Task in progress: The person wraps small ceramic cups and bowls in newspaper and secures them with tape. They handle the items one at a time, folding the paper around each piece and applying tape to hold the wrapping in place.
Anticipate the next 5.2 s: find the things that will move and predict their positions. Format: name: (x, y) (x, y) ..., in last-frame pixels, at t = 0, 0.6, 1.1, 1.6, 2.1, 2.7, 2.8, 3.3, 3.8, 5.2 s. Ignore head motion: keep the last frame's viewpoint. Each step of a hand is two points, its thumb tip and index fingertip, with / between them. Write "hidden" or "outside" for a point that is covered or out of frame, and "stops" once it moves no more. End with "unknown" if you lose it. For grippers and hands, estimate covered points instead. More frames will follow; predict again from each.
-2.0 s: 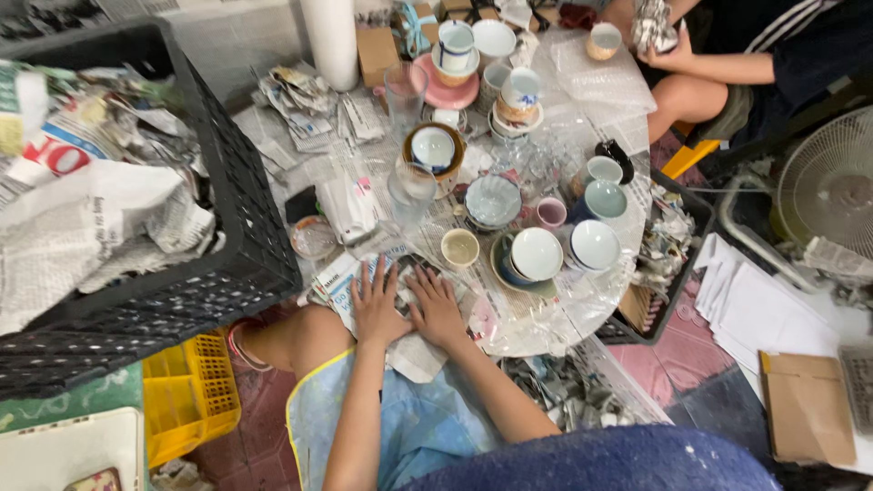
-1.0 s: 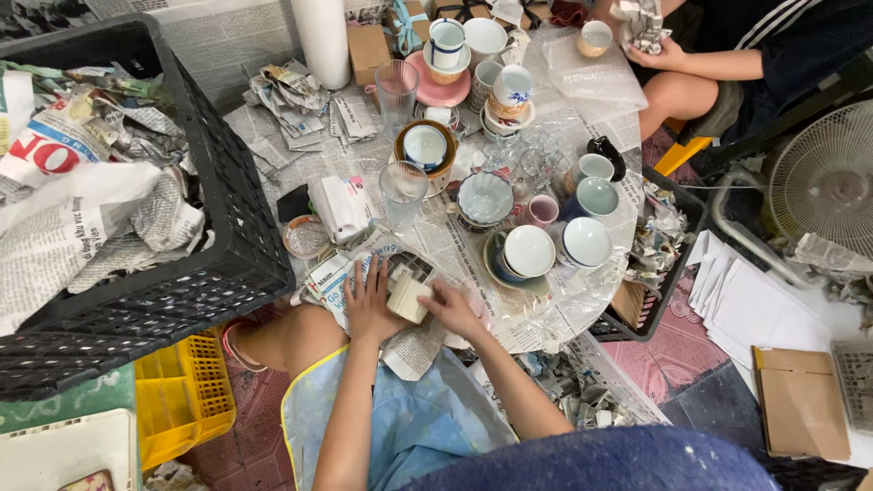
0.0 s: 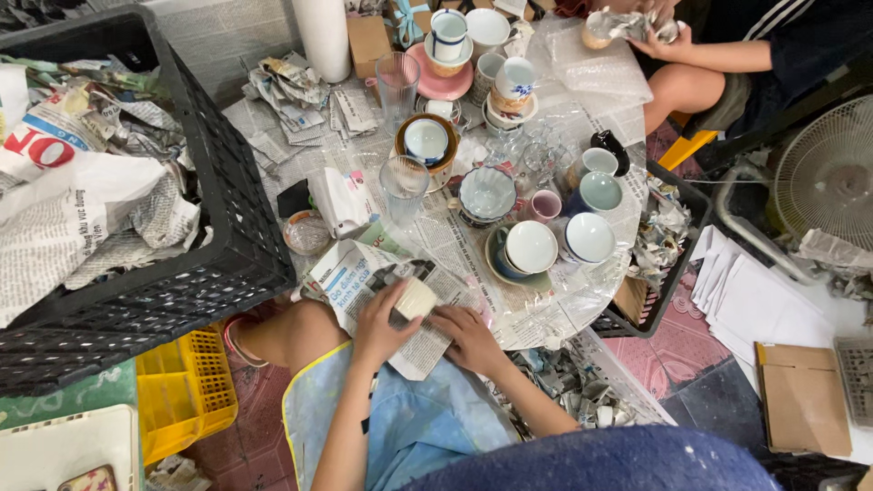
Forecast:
newspaper wrapping sheet: (386, 303) (384, 286) (372, 282) (360, 279) (370, 275) (404, 286) (410, 285) (419, 284) stops
left hand: (419, 317)/(402, 279) (409, 312)/(392, 287) (400, 301)/(384, 278) (392, 296)/(390, 287) (404, 325)/(386, 294) (411, 336)/(405, 292) (409, 334)/(405, 290) (409, 337)/(391, 284) (430, 341)/(395, 295) (393, 310)/(368, 290)
right hand: (450, 347)/(430, 315) (449, 338)/(425, 325) (425, 312)/(410, 303) (388, 292)/(380, 279) (376, 269)/(379, 271) (428, 314)/(440, 287) (414, 334)/(408, 304) (400, 305)/(410, 295) (408, 292)/(410, 291) (399, 296)/(403, 290)

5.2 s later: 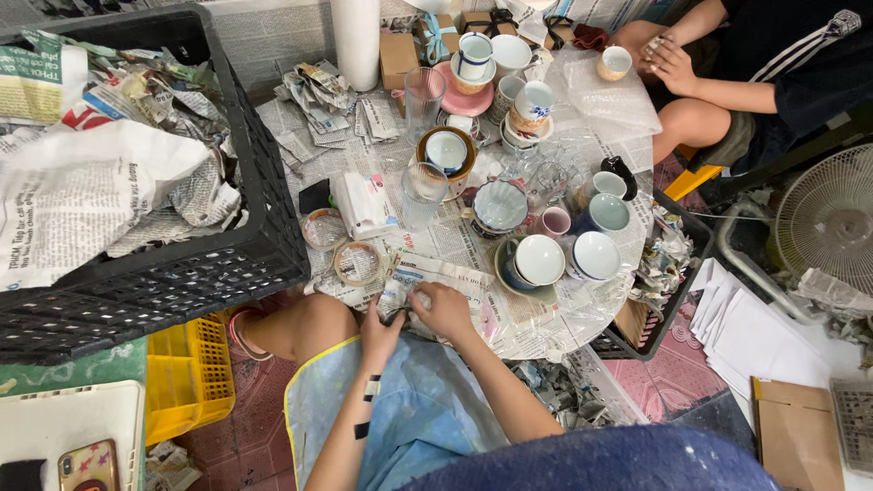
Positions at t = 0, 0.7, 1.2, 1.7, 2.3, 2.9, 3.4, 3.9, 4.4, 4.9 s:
newspaper wrapping sheet: (430, 286) (436, 288) (432, 287) (434, 287) (434, 288) (438, 297) (446, 299) (443, 303) stops
left hand: (404, 312)/(381, 291) (414, 316)/(412, 299) (409, 305)/(392, 297) (409, 308)/(397, 295) (421, 322)/(412, 297) (455, 332)/(415, 297) (448, 329)/(420, 292) (446, 339)/(421, 291) stops
right hand: (412, 298)/(416, 293) (419, 292)/(419, 290) (416, 304)/(414, 286) (414, 303)/(415, 298) (439, 294)/(430, 286) (454, 299)/(453, 286) (460, 351)/(454, 332) (444, 327)/(458, 322) (464, 321)/(494, 303) (458, 317)/(468, 307)

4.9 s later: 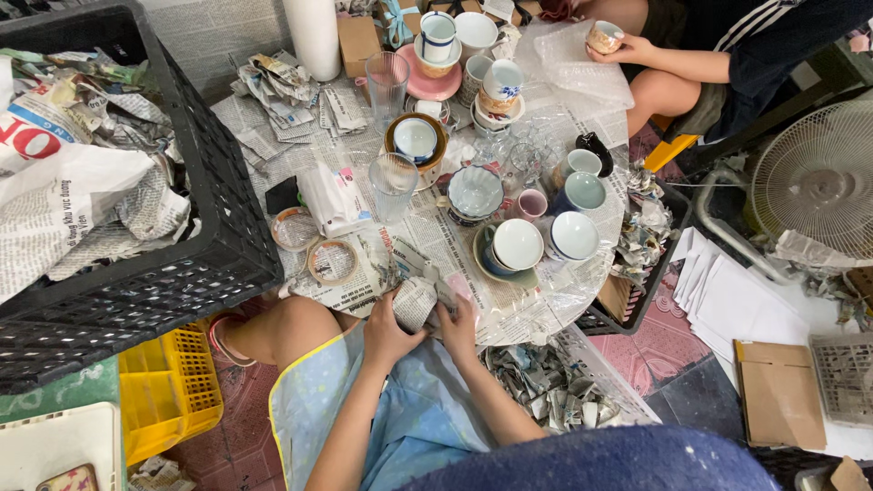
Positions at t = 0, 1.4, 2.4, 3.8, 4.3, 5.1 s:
newspaper wrapping sheet: (419, 293) (410, 294) (408, 293) (409, 292) (402, 303) (398, 305)
right hand: (441, 306)/(450, 294) (426, 335)/(425, 319) (419, 320)/(427, 312) (420, 257)/(427, 243) (413, 279)/(405, 284) (398, 282)/(400, 275)

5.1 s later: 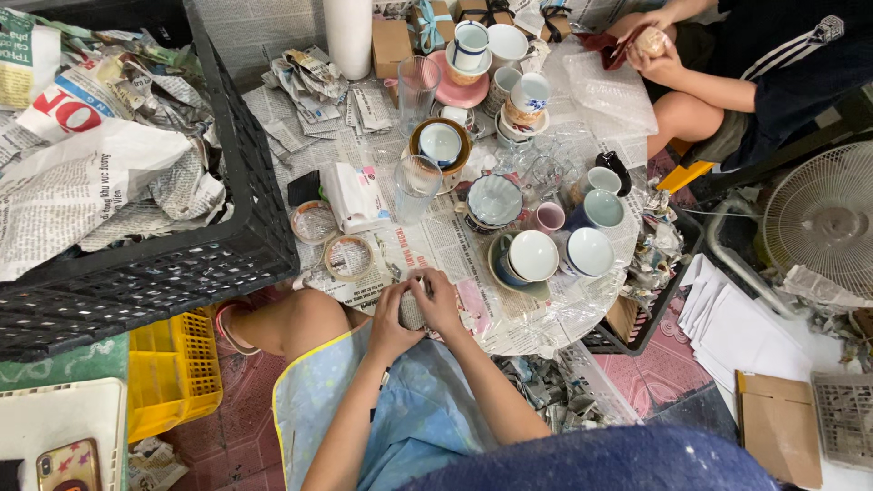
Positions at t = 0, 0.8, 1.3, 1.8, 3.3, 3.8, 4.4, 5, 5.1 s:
newspaper wrapping sheet: (412, 306) (411, 307) (416, 308) (426, 302) (390, 286) (389, 292) (417, 271) stops
roll of masking tape: (348, 256) (348, 256) (348, 256) (348, 256) (348, 256) (348, 256) (348, 256) (379, 299) (384, 300)
left hand: (422, 325)/(408, 282) (427, 331)/(401, 277) (429, 326)/(409, 289) (436, 324)/(421, 285) (396, 296)/(371, 272) (400, 318)/(381, 287) (405, 295)/(374, 263) (383, 325)/(374, 312) (393, 334)/(383, 321)
right hand: (415, 283)/(416, 276) (415, 284)/(415, 287) (426, 310)/(420, 287) (445, 305)/(452, 285) (400, 297)/(395, 294) (400, 301)/(388, 288) (428, 275)/(429, 262) (410, 306)/(411, 273) (402, 307)/(400, 273)

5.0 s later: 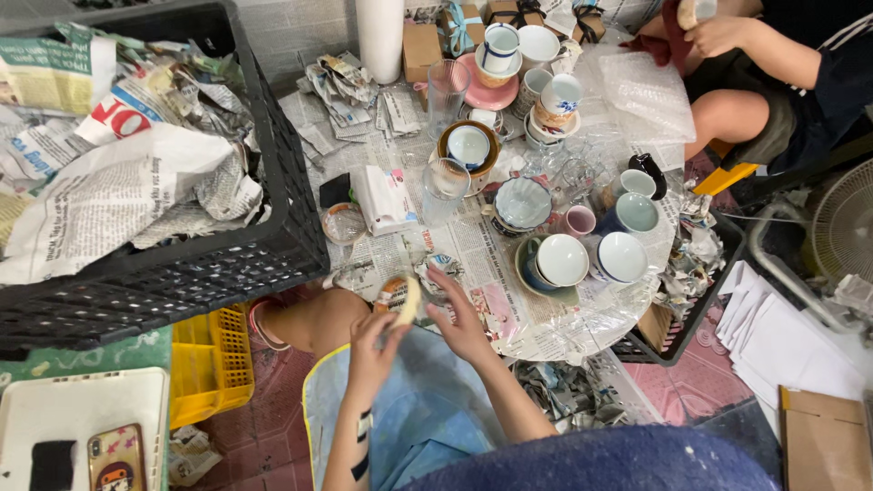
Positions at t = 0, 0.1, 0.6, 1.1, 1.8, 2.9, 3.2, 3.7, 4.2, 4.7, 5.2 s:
newspaper wrapping sheet: (436, 273) (436, 273) (436, 273) (436, 273) (436, 273) (436, 273) (436, 273) (430, 286) (432, 304) stops
roll of masking tape: (398, 300) (403, 302) (415, 318) (423, 321) (373, 318) (350, 325) (357, 280) (360, 271) stops
strip of masking tape: hidden hidden hidden hidden (394, 350) (453, 357) (484, 284) (478, 287) (471, 290) (445, 273) (440, 264)
left hand: (402, 326)/(393, 313) (411, 335)/(402, 323) (427, 350)/(419, 338) (434, 360)/(429, 348) (381, 339)/(374, 324) (358, 310)/(355, 311) (378, 289)/(370, 256) (428, 304)/(419, 292) (441, 319)/(433, 295) (428, 308)/(429, 298) (431, 310)/(424, 292)
right hand: (429, 308)/(430, 275) (421, 309)/(419, 275) (440, 310)/(439, 300) (455, 316)/(449, 304) (418, 372)/(412, 360) (436, 344)/(443, 347) (471, 292)/(486, 270) (439, 296)/(465, 255) (453, 317)/(484, 284) (445, 310)/(456, 265) (427, 296)/(449, 253)

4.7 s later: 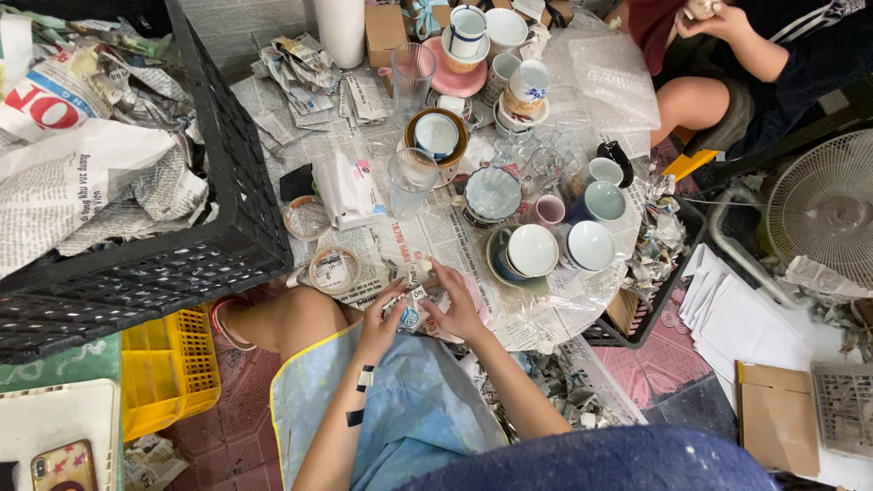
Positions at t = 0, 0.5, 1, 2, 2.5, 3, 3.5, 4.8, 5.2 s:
newspaper wrapping sheet: (415, 307) (409, 305) (416, 304) (426, 307) (407, 308) (411, 307) (412, 308) (424, 312) (432, 307)
strip of masking tape: (421, 267) (416, 258) (426, 261) (459, 279) (419, 299) (418, 300) hidden hidden hidden
left hand: (405, 303)/(406, 293) (407, 305)/(400, 287) (423, 327)/(415, 296) (415, 306)/(408, 296) (415, 307)/(408, 294) (412, 303)/(407, 291) (411, 304)/(406, 294) (433, 331)/(418, 293) (446, 328)/(424, 290)
right hand: (422, 304)/(433, 259) (404, 291)/(425, 247) (413, 285)/(438, 251) (476, 276)/(464, 272) (419, 309)/(419, 291) (423, 321)/(419, 287) (420, 314)/(419, 290) (448, 309)/(442, 297) (444, 287)/(443, 288)

